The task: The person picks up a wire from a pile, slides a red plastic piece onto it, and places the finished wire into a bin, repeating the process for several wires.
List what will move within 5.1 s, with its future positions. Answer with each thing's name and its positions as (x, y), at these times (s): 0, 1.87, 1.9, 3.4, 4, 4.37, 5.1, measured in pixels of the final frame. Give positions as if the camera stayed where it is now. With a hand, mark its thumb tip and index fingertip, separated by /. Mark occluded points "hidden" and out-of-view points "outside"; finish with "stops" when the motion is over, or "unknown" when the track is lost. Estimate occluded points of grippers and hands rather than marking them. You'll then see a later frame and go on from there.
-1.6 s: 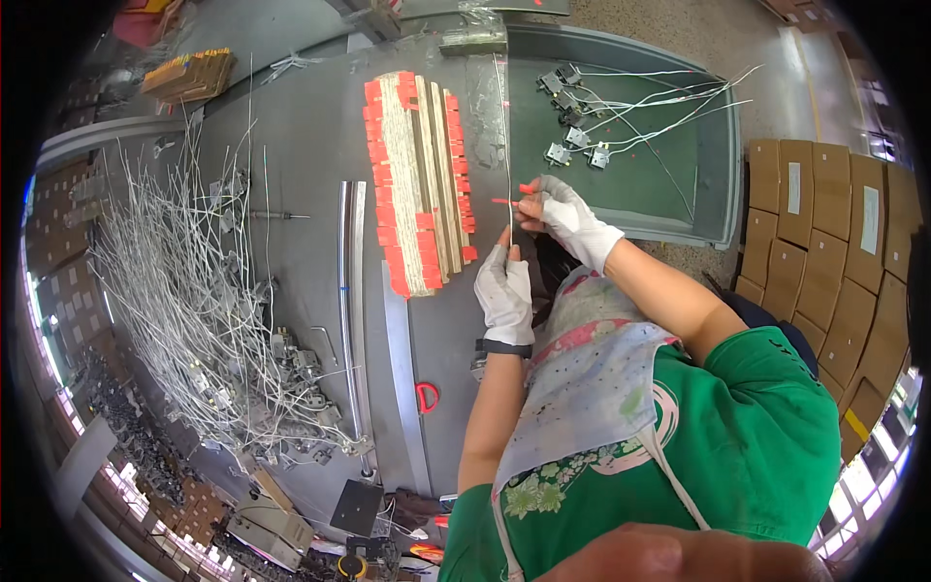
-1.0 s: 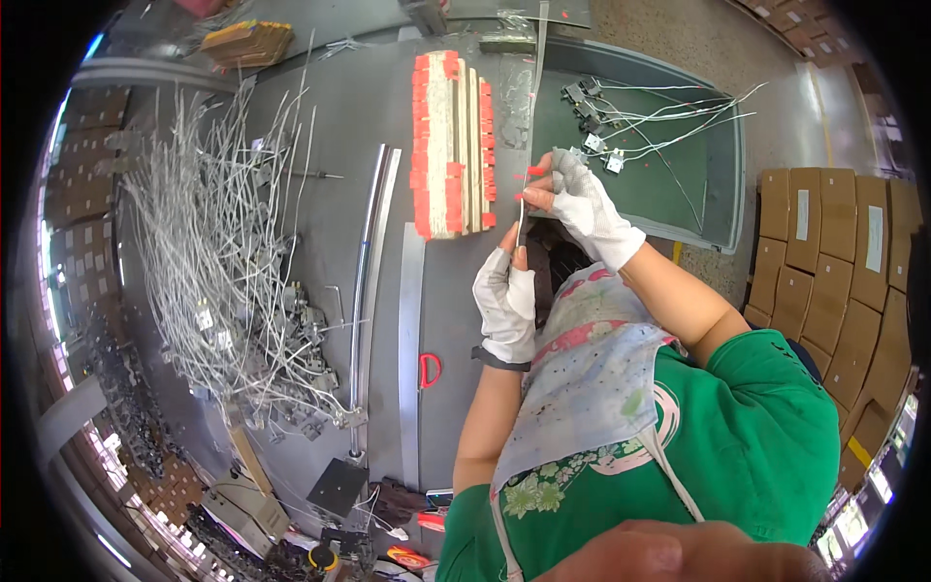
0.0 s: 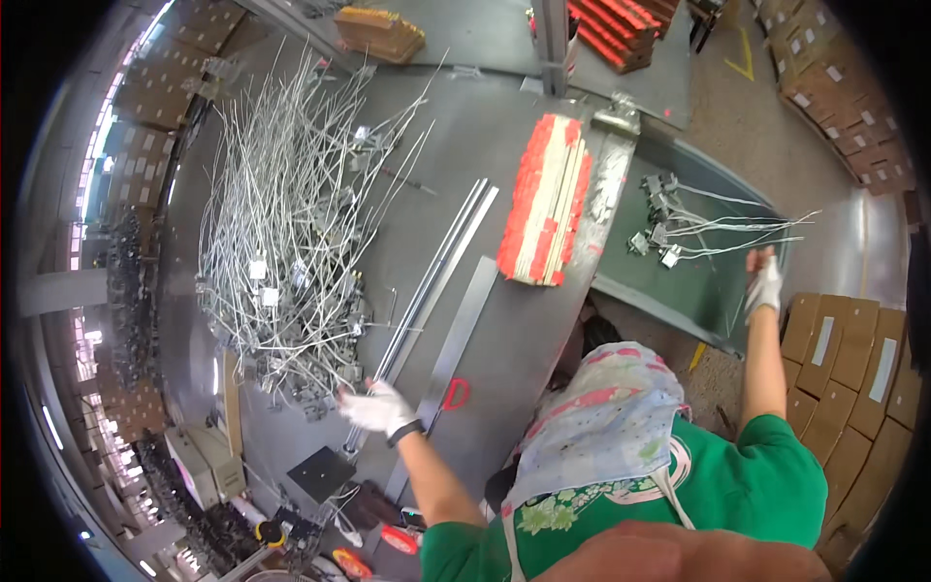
white wire with metal switch: hidden (591, 257) (590, 258) (571, 267) (569, 299) (641, 277) (672, 284)
left hand: (364, 382)/(350, 385) (578, 294)/(578, 281) (579, 290)/(579, 278) (568, 302)/(567, 283) (557, 331)/(562, 322) (605, 303)/(613, 292) (633, 302)/(655, 294)
right hand: (770, 243)/(759, 249) (608, 190)/(596, 188) (607, 187)/(595, 186) (606, 257)/(611, 255) (586, 299)/(600, 278) (654, 264)/(679, 257) (682, 298)/(717, 302)

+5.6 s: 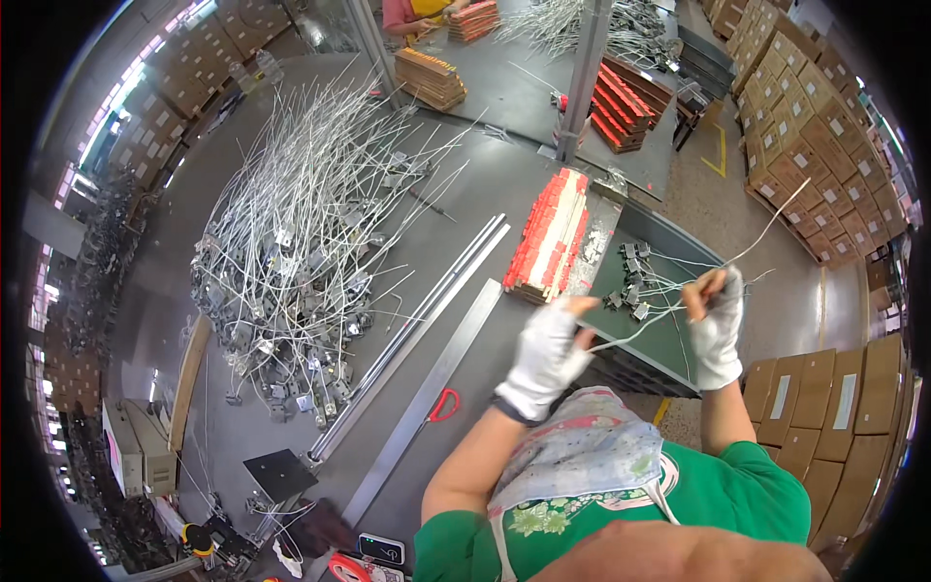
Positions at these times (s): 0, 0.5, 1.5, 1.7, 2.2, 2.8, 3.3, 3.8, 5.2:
white wire with metal switch: (676, 308) (677, 343) (682, 357) stops
white wire with metal switch: hidden hidden (563, 314) (578, 301) (585, 294) (589, 298) (618, 308) hidden hidden
left hand: (584, 330)/(591, 302) (338, 371)/(330, 368) (542, 358)/(541, 334) (569, 333)/(568, 314) (579, 315)/(581, 301) (580, 318)/(581, 305) (594, 337)/(602, 314) (289, 395)/(287, 391) (558, 342)/(560, 334)
right hand: (687, 291)/(711, 292) (670, 313)/(671, 315) (597, 259)/(582, 261) (599, 244)/(587, 248) (604, 278)/(601, 282) (600, 287)/(590, 279) (636, 286)/(655, 253) (663, 290)/(660, 290) (600, 245)/(595, 242)

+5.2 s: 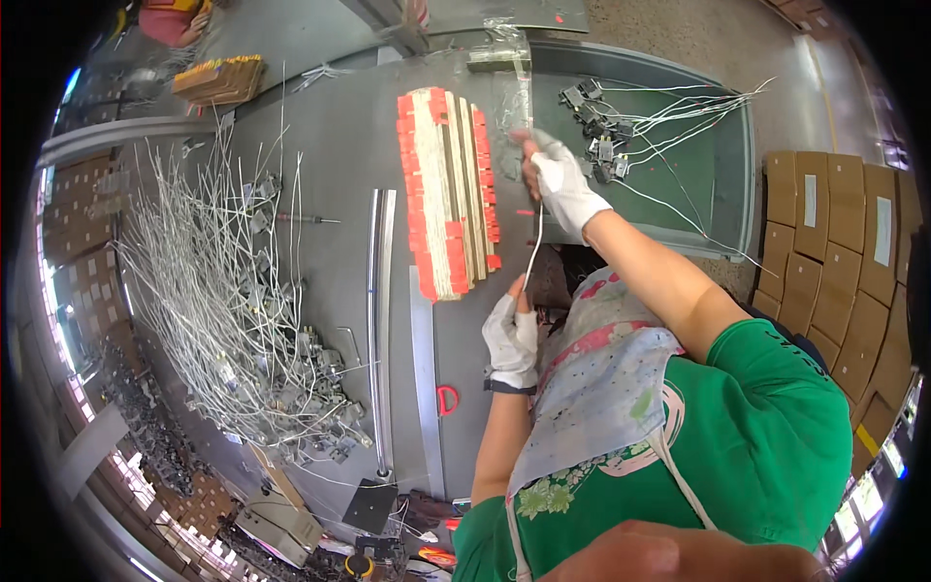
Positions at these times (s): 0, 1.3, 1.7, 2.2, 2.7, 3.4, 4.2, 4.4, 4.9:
white wire with metal switch: (540, 230) (530, 233) (532, 234) (515, 274) (500, 352) (667, 141) (702, 185) stops
white wire with metal switch: hidden hidden hidden hidden hidden hidden (491, 341) (519, 257) (534, 226)
left hand: (522, 294)/(521, 278) (524, 276)/(520, 259) (524, 279)/(522, 261) (511, 326)/(506, 307) (493, 368)/(494, 346) (333, 398)/(316, 405) (509, 437)/(486, 429) (518, 334)/(505, 314) (535, 267)/(527, 249)
right hand: (520, 145)/(513, 135) (541, 195)/(543, 193) (541, 204)/(548, 191) (519, 239)/(531, 211) (511, 326)/(532, 302) (685, 106)/(673, 113) (430, 352)/(414, 332) (523, 202)/(502, 192) (519, 148)/(507, 152)

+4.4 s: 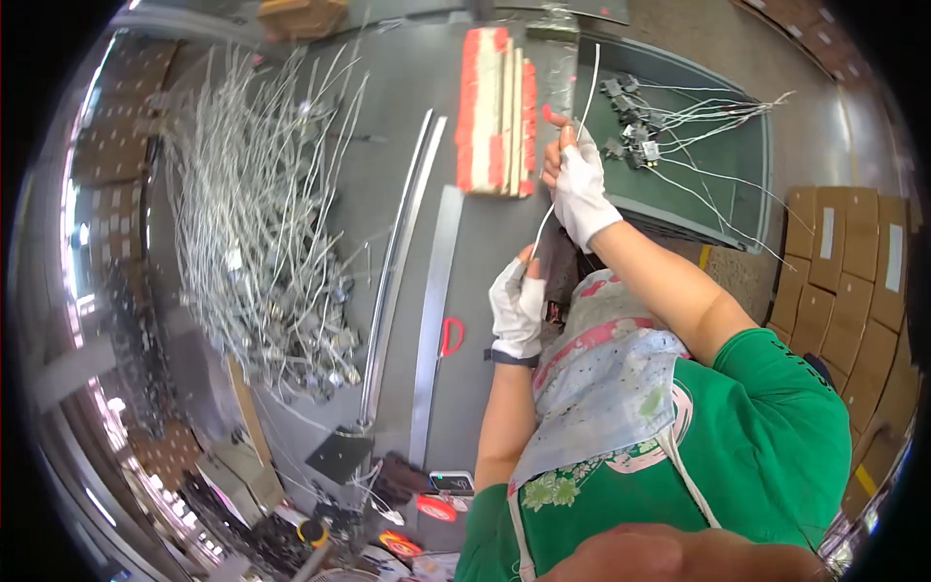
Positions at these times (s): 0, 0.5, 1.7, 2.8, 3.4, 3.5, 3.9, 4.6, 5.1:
white wire with metal switch: (547, 218) (564, 197) (559, 199) (709, 131) hidden hidden hidden hidden hidden
white wire with metal switch: hidden hidden hidden hidden (342, 338) (365, 341) (444, 403) (565, 193) (561, 154)
left hand: (541, 264)/(530, 244) (564, 208)/(558, 194) (555, 232)/(548, 212) (395, 314)/(376, 315) (388, 368)/(378, 364) (430, 382)/(422, 379) (493, 463)/(485, 468) (552, 228)/(550, 215) (558, 180)/(557, 171)
right hand: (563, 124)/(546, 119) (563, 105)/(551, 111) (574, 164)/(580, 150) (760, 128)/(754, 130) (501, 283)/(497, 272) (471, 329)/(470, 319) (384, 343)/(381, 345) (567, 126)/(552, 124) (569, 101)/(560, 108)

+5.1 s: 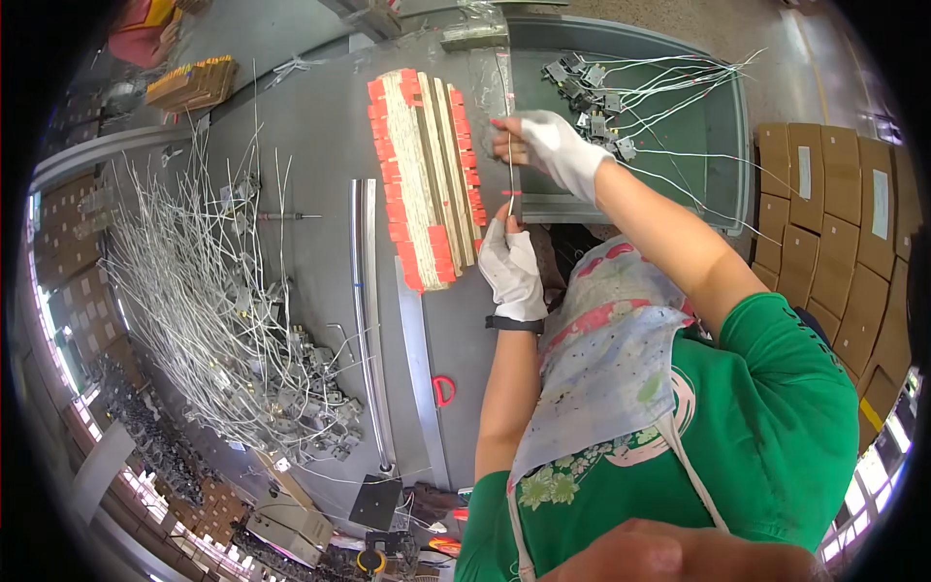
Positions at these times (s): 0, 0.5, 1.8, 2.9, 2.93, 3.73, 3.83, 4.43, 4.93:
white wire with metal switch: (511, 186) (518, 197) (541, 252) hidden hidden hidden hidden hidden hidden
white wire with metal switch: hidden hidden hidden hidden hidden (486, 315) (498, 274) (521, 206) (516, 204)
left hand: (513, 220)/(510, 206) (519, 214)/(516, 201) (471, 321)/(463, 312) (364, 407)/(362, 395) (363, 410)/(361, 398) (492, 347)/(484, 326) (499, 335)/(491, 312) (526, 259)/(515, 235) (521, 240)/(514, 223)
right hand: (508, 120)/(499, 127) (522, 184)/(522, 196) (575, 190)/(579, 137) (671, 168)/(657, 164) (673, 170)/(659, 167) (486, 292)/(466, 256) (510, 202)/(493, 186) (509, 140)/(500, 145) (509, 122)/(509, 110)

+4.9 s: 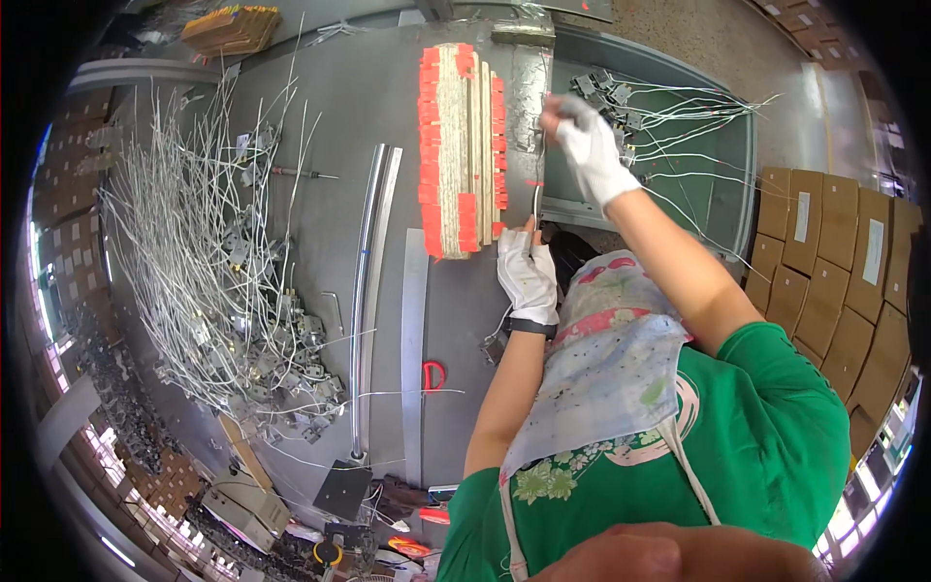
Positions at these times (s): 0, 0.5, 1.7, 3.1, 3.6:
white wire with metal switch: (537, 196) (536, 193) (534, 218) hidden hidden
left hand: (535, 233)/(531, 215) (539, 234)/(534, 220) (534, 257)/(529, 238) (318, 295)/(267, 284) (305, 279)/(262, 276)
right hand: (546, 116)/(545, 107) (476, 208)/(480, 203) (543, 199)/(563, 161) (569, 212)/(578, 193) (482, 315)/(457, 285)

